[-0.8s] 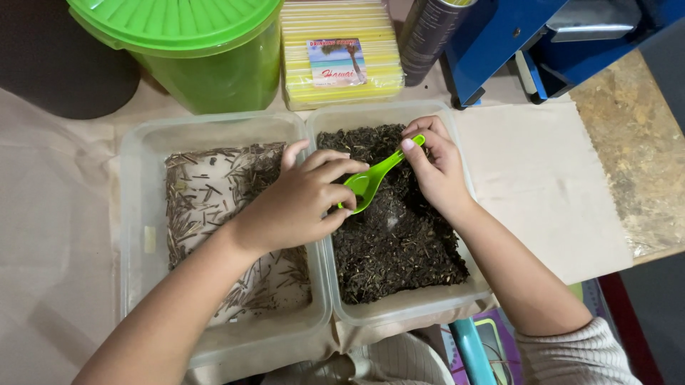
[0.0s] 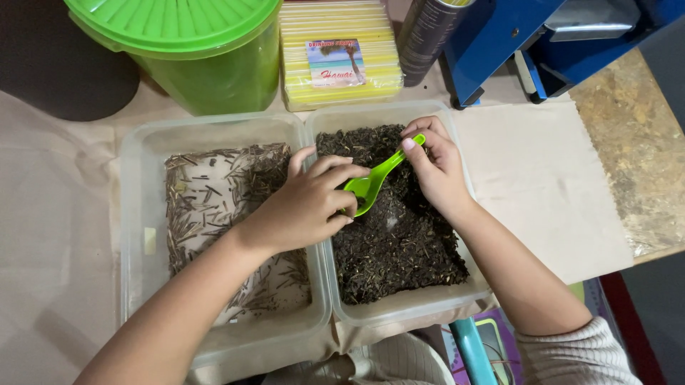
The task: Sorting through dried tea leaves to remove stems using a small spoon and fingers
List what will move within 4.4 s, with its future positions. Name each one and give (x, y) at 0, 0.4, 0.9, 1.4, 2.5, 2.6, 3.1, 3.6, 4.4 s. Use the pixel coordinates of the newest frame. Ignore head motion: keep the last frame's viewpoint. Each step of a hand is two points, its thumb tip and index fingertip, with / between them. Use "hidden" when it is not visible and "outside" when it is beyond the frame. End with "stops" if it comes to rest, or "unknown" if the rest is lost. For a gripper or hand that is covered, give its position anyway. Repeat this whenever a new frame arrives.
left hand: (349, 219)/(347, 219) (320, 203)/(319, 203) (335, 219)/(345, 213) (337, 213)/(341, 215) (352, 224)/(352, 218) (356, 231)/(351, 217) (356, 219)/(354, 219) (353, 203)/(355, 204) (323, 202)/(331, 188)

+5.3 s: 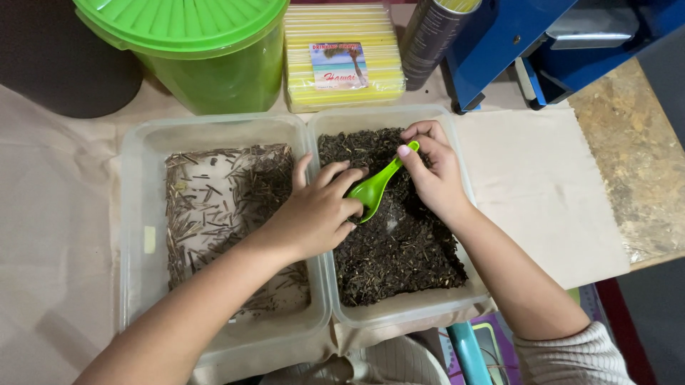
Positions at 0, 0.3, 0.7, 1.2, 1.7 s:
small green plastic spoon: (380, 181) (380, 181) (381, 181) (378, 183) (383, 160)
left hand: (350, 226)/(353, 220) (352, 227)/(355, 222) (359, 223)/(355, 223) (335, 199)/(328, 201) (331, 206)/(325, 171)
right hand: (400, 148)/(401, 159) (401, 147)/(399, 158) (400, 147)/(399, 158) (401, 148)/(399, 159) (393, 161)/(401, 155)

